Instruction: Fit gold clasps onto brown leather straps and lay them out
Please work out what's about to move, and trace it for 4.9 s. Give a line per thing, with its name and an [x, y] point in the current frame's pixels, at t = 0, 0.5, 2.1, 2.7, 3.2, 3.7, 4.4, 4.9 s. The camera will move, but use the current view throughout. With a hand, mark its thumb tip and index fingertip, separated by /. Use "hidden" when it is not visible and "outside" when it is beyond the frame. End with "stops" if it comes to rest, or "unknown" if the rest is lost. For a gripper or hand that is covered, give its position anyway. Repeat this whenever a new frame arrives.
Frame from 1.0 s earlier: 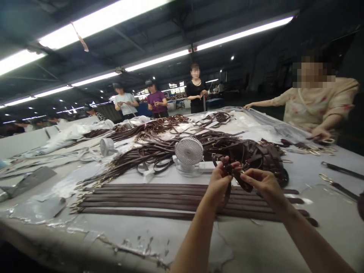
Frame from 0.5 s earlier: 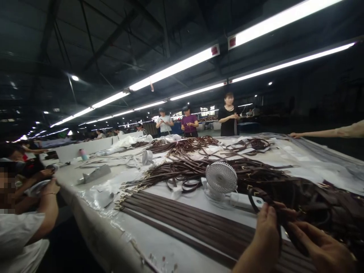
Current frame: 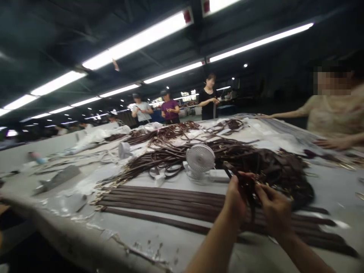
long brown leather strap with buckle and gold clasps: [250, 203] [253, 209] [257, 191] [251, 209] [259, 215] [253, 210] [274, 201] [254, 213]
left hand: [238, 176]/[245, 177] [239, 174]/[246, 175] [259, 184]/[266, 179] [242, 175]/[253, 178] [255, 183]/[262, 178] [250, 182]/[261, 190] [274, 195]/[283, 204] [257, 180]/[260, 180]
right hand: [256, 186]/[254, 188] [251, 186]/[256, 195] [260, 185]/[258, 185] [254, 187]/[253, 194] [261, 185]/[256, 186] [256, 186]/[255, 183] [308, 169]/[306, 173] [289, 173]/[283, 188]

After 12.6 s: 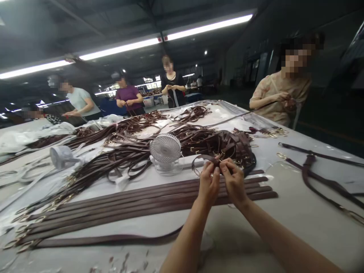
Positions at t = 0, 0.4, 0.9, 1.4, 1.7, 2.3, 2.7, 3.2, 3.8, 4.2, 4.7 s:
long brown leather strap with buckle and gold clasps: [216, 164] [215, 164] [216, 165] [211, 165] [205, 161] [202, 162] [203, 163] [200, 164] [205, 161] [207, 160] [203, 164]
left hand: [217, 167]/[221, 159] [214, 167]/[214, 164] [213, 166]/[217, 165] [212, 163]/[217, 163] [216, 167]/[218, 162] [207, 163]/[211, 161] [211, 166]/[219, 164] [211, 165]/[214, 159] [213, 166]/[213, 151] [212, 164]/[207, 150] [216, 167]/[209, 151]
right hand: [221, 164]/[219, 171] [219, 163]/[218, 171] [220, 164]/[220, 173] [214, 169]/[215, 178] [218, 169]/[216, 172] [214, 168]/[213, 171] [219, 167]/[218, 172] [218, 165]/[217, 170] [217, 175]/[218, 162] [216, 175]/[218, 167] [219, 176]/[222, 167]

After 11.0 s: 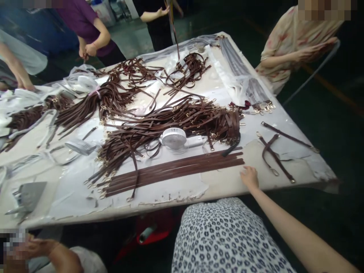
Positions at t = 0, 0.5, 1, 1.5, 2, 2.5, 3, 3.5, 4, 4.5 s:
short brown leather strap with gold clasp: hidden hidden hidden [223, 137] [217, 159] [226, 168] [248, 177] [281, 171] [304, 160] [267, 165]
long brown leather strap with gold clasp: [176, 177] [176, 177] [176, 177] [176, 177] [176, 177] [176, 177] [176, 177] [170, 173] [173, 173] [185, 178]
right hand: [242, 171]/[243, 168] [224, 150]/[225, 150] [230, 135]/[231, 137] [224, 139]/[225, 140] [223, 176]/[224, 173] [245, 182]/[245, 177] [247, 173]/[245, 170] [300, 168]/[299, 163] [316, 159]/[316, 152] [266, 170]/[259, 162]

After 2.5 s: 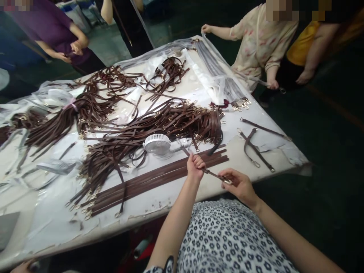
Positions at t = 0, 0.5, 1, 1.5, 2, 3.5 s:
short brown leather strap with gold clasp: [206, 171] [224, 177] [254, 166] [269, 154] [239, 163] [212, 170]
long brown leather strap with gold clasp: [162, 184] [162, 184] [157, 182] [159, 182] [168, 186] [170, 189]
left hand: [192, 152]/[194, 161] [227, 183]/[227, 175] [216, 163]/[218, 161] [223, 165]/[224, 163] [226, 168]/[227, 168] [205, 182]/[207, 177]
right hand: [222, 182]/[222, 177] [223, 173]/[221, 171] [268, 162]/[268, 156] [277, 152]/[278, 145] [238, 167]/[232, 160] [240, 164]/[222, 166]

